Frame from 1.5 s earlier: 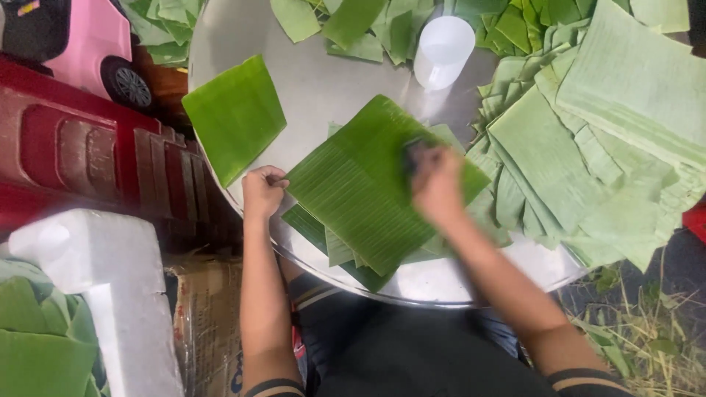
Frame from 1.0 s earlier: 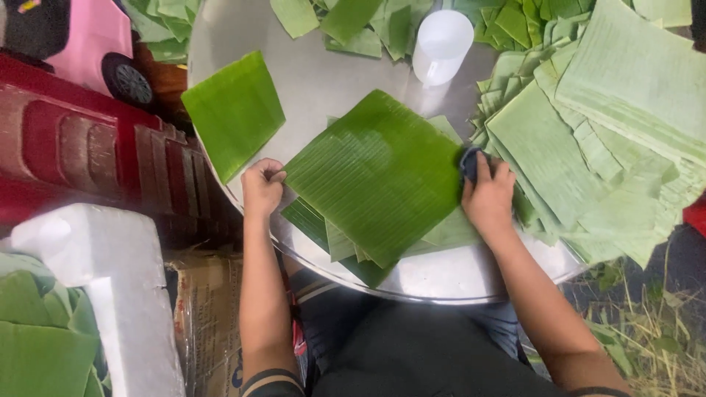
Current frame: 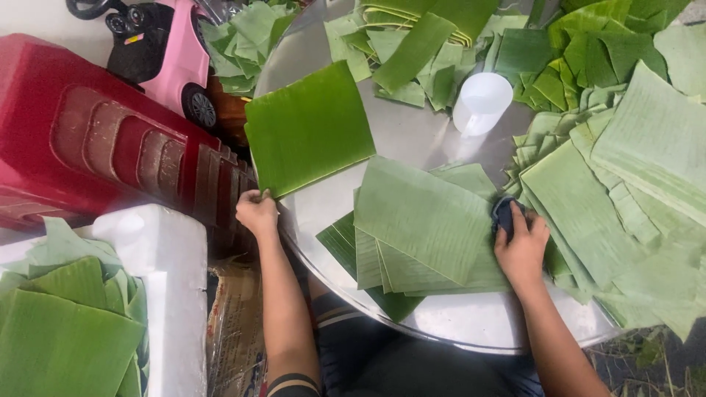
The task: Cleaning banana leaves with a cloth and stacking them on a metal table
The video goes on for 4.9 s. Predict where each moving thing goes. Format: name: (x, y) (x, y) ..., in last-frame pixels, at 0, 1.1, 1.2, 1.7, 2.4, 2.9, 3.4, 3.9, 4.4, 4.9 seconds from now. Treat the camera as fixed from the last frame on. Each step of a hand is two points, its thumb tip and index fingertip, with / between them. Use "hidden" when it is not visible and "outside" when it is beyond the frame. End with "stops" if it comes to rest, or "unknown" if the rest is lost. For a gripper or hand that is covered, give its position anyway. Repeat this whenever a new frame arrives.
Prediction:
dark blue cloth: (504, 215) (365, 203) (356, 207) (428, 250) (372, 207) (373, 218) (395, 216) (425, 231) (427, 317) (441, 238)
banana leaf piece: (421, 216) (421, 216) (421, 216) (421, 216) (430, 236) (424, 232) (424, 236) (421, 233) (423, 229) (420, 238)
left hand: (266, 194)/(261, 196) (372, 243)/(368, 233) (362, 245)/(364, 231) (374, 239)/(361, 226) (385, 258)/(350, 211) (384, 257)/(346, 208) (387, 258)/(348, 209) (388, 258)/(352, 211) stops
right hand: (504, 229)/(514, 204) (379, 219)/(363, 197) (362, 220)/(347, 203) (436, 271)/(421, 242) (380, 219)/(363, 198) (384, 236)/(368, 208) (405, 235)/(397, 205) (431, 253)/(428, 221) (429, 325)/(413, 305) (447, 261)/(447, 226)

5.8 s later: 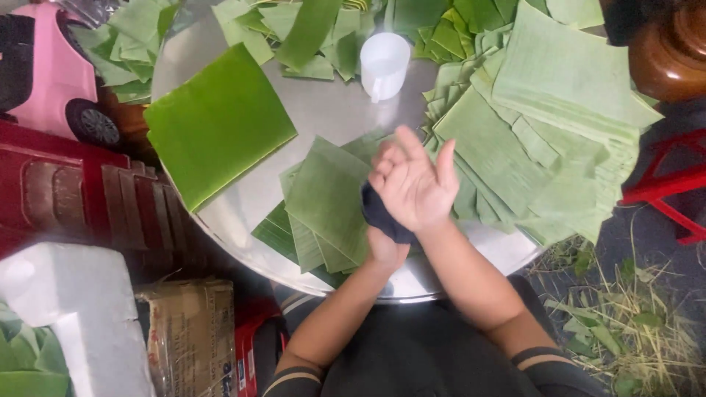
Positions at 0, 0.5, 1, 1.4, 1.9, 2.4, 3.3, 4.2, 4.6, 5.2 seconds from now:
dark blue cloth: (382, 214) (407, 217) (380, 192) (411, 216) (469, 209) (456, 197) (325, 169) (346, 182) (408, 261) (447, 240)
banana leaf piece: (334, 198) (334, 198) (334, 198) (334, 198) (361, 211) (360, 205) (351, 218) (349, 225) (350, 241) (331, 215)
left hand: (397, 204)/(399, 185) (409, 214)/(403, 189) (372, 180)/(368, 156) (408, 233)/(388, 188) (377, 279)/(378, 278) (291, 185)/(288, 181) (280, 207)/(287, 201) (299, 207)/(280, 192) (305, 206)/(288, 197) (265, 194)/(266, 184)
right hand: (456, 146)/(402, 130) (512, 88)/(478, 49) (411, 219)/(412, 176) (425, 215)/(418, 183) (510, 194)/(484, 181) (478, 184)/(466, 171) (310, 193)/(303, 183) (335, 205)/(320, 186) (411, 293)/(390, 287) (451, 263)/(437, 261)

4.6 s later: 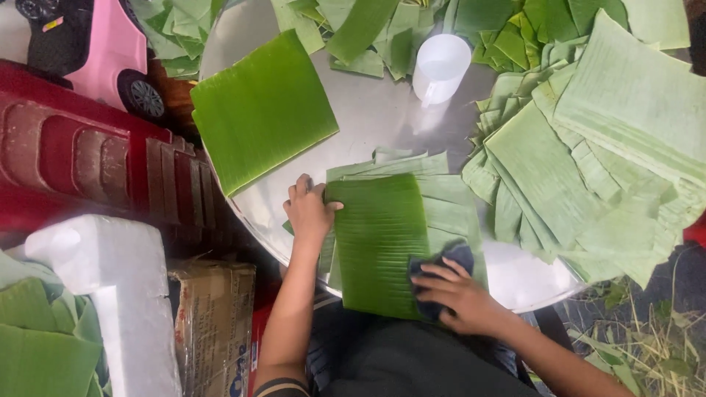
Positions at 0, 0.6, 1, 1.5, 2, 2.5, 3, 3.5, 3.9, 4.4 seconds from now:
dark blue cloth: (441, 276) (484, 259) (484, 258) (379, 194) (368, 172) (391, 266) (429, 168) (408, 184) (366, 224) (371, 252)
banana leaf piece: (381, 245) (365, 216) (261, 125) (266, 123) stops
dark green banana leaf piece: (452, 215) (452, 215) (452, 215) (407, 233) (405, 220) (403, 216) (391, 224) (390, 227) (403, 227) (404, 218)
left hand: (341, 203)/(325, 193) (303, 187)/(306, 177) (231, 174)/(212, 178) (353, 220)/(343, 165) (346, 206)/(337, 160) (353, 221)/(341, 191) (348, 236)/(326, 206) (347, 246)/(325, 208) (342, 243)/(326, 208) (336, 247)/(324, 210)
right hand: (440, 310)/(419, 301) (486, 284)/(472, 280) (482, 282)/(471, 278) (384, 210)/(368, 194) (363, 198)/(347, 190) (382, 280)/(370, 278) (417, 177)/(418, 162) (403, 193)/(399, 176) (362, 237)/(358, 220) (371, 268)/(362, 246)

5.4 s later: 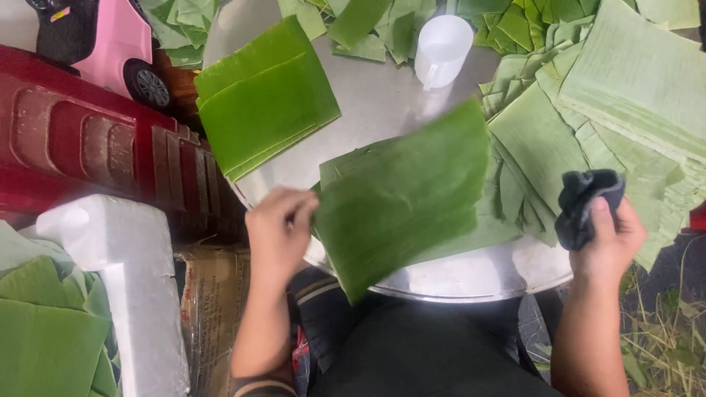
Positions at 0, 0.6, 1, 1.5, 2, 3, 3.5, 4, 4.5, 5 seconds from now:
dark blue cloth: (586, 203) (354, 173) (330, 186) (368, 270) (433, 161) (497, 218) (414, 186) (379, 189) (348, 196) (358, 159)
dark green banana leaf piece: (403, 198) (395, 204) (397, 203) (396, 196) (389, 203) (321, 146) (282, 115) stops
banana leaf piece: (491, 226) (491, 226) (491, 226) (491, 226) (491, 226) (491, 226) (409, 179) (425, 179) (414, 189) (398, 197)
left hand: (314, 207)/(323, 206) (321, 193)/(321, 194) (326, 190)/(322, 193) (326, 191)/(322, 194) (325, 192)/(321, 195) (226, 117)/(236, 120) (334, 181)/(333, 163) (342, 199)/(344, 167) (351, 226)/(326, 183) (356, 235)/(306, 171)
right hand: (591, 201)/(591, 186) (355, 184)/(345, 170) (348, 193)/(342, 177) (370, 271)/(357, 263) (433, 170)/(427, 164) (499, 220)/(502, 205) (417, 193)/(410, 175) (376, 207)/(363, 194) (350, 204)/(343, 184) (365, 175)/(363, 161)

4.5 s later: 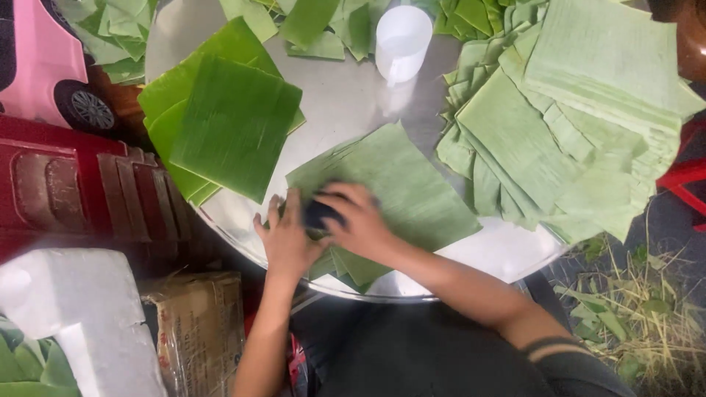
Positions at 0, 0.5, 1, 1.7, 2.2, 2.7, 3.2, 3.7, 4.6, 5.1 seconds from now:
dark blue cloth: (324, 211) (330, 166) (337, 201) (340, 166) (361, 217) (398, 206) (429, 218) (523, 233) (311, 226) (312, 205)
banana leaf piece: (392, 198) (374, 210) (395, 214) (355, 246) (425, 250) (412, 219) (411, 222) (414, 231) (383, 228) (366, 221)
left hand: (332, 238)/(299, 197) (338, 248)/(275, 189) (336, 236)/(292, 186) (329, 255)/(285, 189) (344, 266)/(307, 202) (345, 257)/(303, 192) (343, 256)/(308, 193) (351, 297)/(360, 281) (292, 219)/(297, 215) (294, 219)/(298, 216)
right hand: (327, 218)/(317, 199) (339, 181)/(335, 167) (334, 208)/(332, 191) (350, 179)/(345, 159) (367, 219)/(365, 213) (405, 208)/(404, 215) (428, 231)/(428, 222) (583, 220)/(530, 204) (316, 241)/(302, 219) (323, 220)/(312, 206)

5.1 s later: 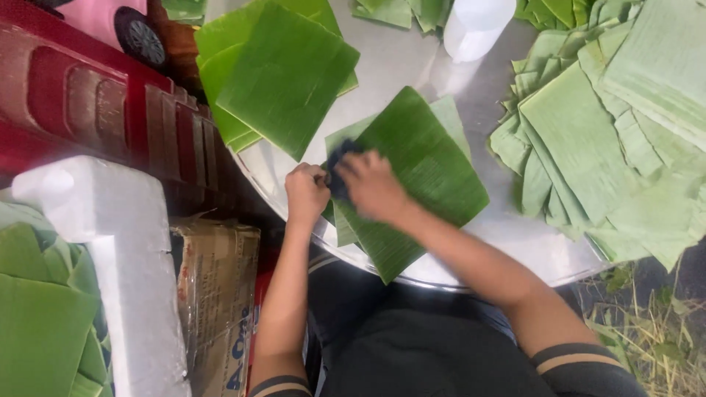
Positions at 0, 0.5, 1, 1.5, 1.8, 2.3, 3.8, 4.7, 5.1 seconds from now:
dark blue cloth: (344, 168) (357, 202) (520, 176) (478, 192) (365, 185) (359, 108) (361, 137) (370, 178) (421, 170)
banana leaf piece: (406, 182) (409, 183) (395, 177) (296, 63) stops
pale banana leaf piece: hidden hidden (454, 143) (454, 143) (414, 169) (399, 179) (408, 176) (407, 173) (391, 170)
left hand: (322, 179)/(326, 177) (324, 176)/(327, 176) (303, 163)/(311, 162) (290, 140)/(270, 118) (375, 227)/(343, 150) (378, 232)/(349, 149) (372, 219)/(343, 138) (364, 212)/(345, 138) (370, 221)/(349, 139)
right hand: (352, 184)/(343, 169) (367, 215)/(360, 202) (524, 184)/(522, 171) (483, 198)/(479, 184) (367, 196)/(360, 183) (363, 120)/(363, 111) (367, 146)/(367, 133) (375, 187)/(374, 167) (422, 181)/(419, 169)

